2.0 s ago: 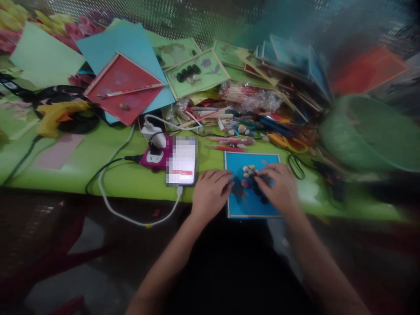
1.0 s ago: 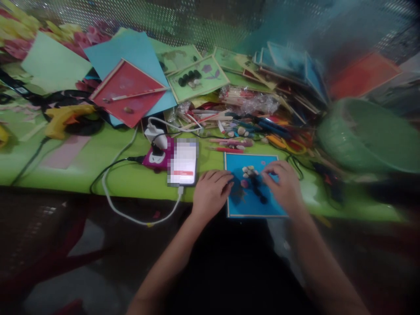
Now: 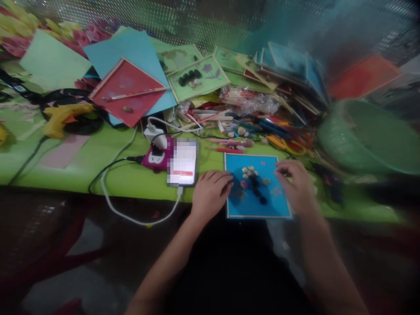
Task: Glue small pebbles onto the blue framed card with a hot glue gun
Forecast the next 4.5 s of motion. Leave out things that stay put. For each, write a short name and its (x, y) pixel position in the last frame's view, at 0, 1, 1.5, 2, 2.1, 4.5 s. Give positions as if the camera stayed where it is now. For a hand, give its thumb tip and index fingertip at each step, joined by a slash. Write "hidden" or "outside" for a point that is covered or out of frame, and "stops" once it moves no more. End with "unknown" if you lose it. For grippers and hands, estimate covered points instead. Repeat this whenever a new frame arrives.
blue framed card with pebble flower: (255, 186) (255, 186) (258, 193) (264, 201) (264, 200) (252, 186)
left hand: (231, 183)/(233, 178) (221, 218)/(220, 205) (231, 213)/(228, 201) (248, 199)/(246, 194) (247, 191)/(248, 189) (236, 168)/(241, 172)
right hand: (277, 172)/(276, 174) (287, 210)/(289, 209) (291, 220)/(286, 206) (297, 228)/(293, 210) (299, 229)/(293, 212) (292, 218)/(286, 201)

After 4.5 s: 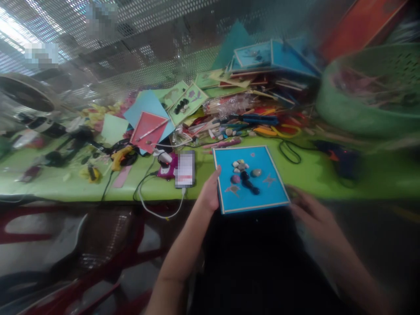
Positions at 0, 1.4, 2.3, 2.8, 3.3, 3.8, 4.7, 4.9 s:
blue framed card with pebble flower: (248, 179) (245, 162) (249, 165) (249, 166) (248, 168) (247, 171) stops
left hand: (222, 165)/(233, 168) (221, 159)/(219, 154) (220, 161)/(220, 152) (220, 161)/(218, 152) (220, 162)/(217, 149) (219, 163)/(210, 148) (215, 161)/(206, 149) (215, 159)/(206, 150)
right hand: (289, 203)/(286, 187) (283, 176)/(280, 168) (287, 177)/(283, 170) (287, 179)/(284, 172) (288, 180)/(284, 174) (288, 180)/(284, 174) (283, 185)/(283, 179) (283, 184)/(282, 179)

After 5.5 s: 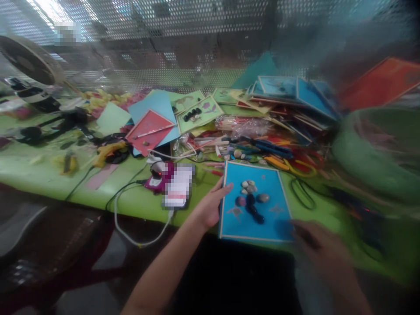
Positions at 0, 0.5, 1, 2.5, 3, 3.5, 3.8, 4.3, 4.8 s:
blue framed card with pebble flower: (255, 201) (255, 199) (255, 201) (246, 201) (246, 201) (244, 197) (244, 196) (250, 198) (264, 164)
left hand: (234, 183)/(231, 173) (235, 181)/(241, 182) (230, 180)/(240, 183) (220, 181)/(231, 184) (219, 181)/(233, 184) (215, 180)/(230, 180) (215, 180)/(231, 180) (215, 180)/(231, 179) (221, 149)/(240, 149)
right hand: (295, 232)/(289, 224) (294, 232)/(288, 224) (295, 232)/(288, 224) (296, 233)/(289, 223) (296, 234)/(289, 225) (298, 232)/(291, 223) (295, 224)/(292, 208) (286, 221)/(279, 208) (301, 196)/(296, 180)

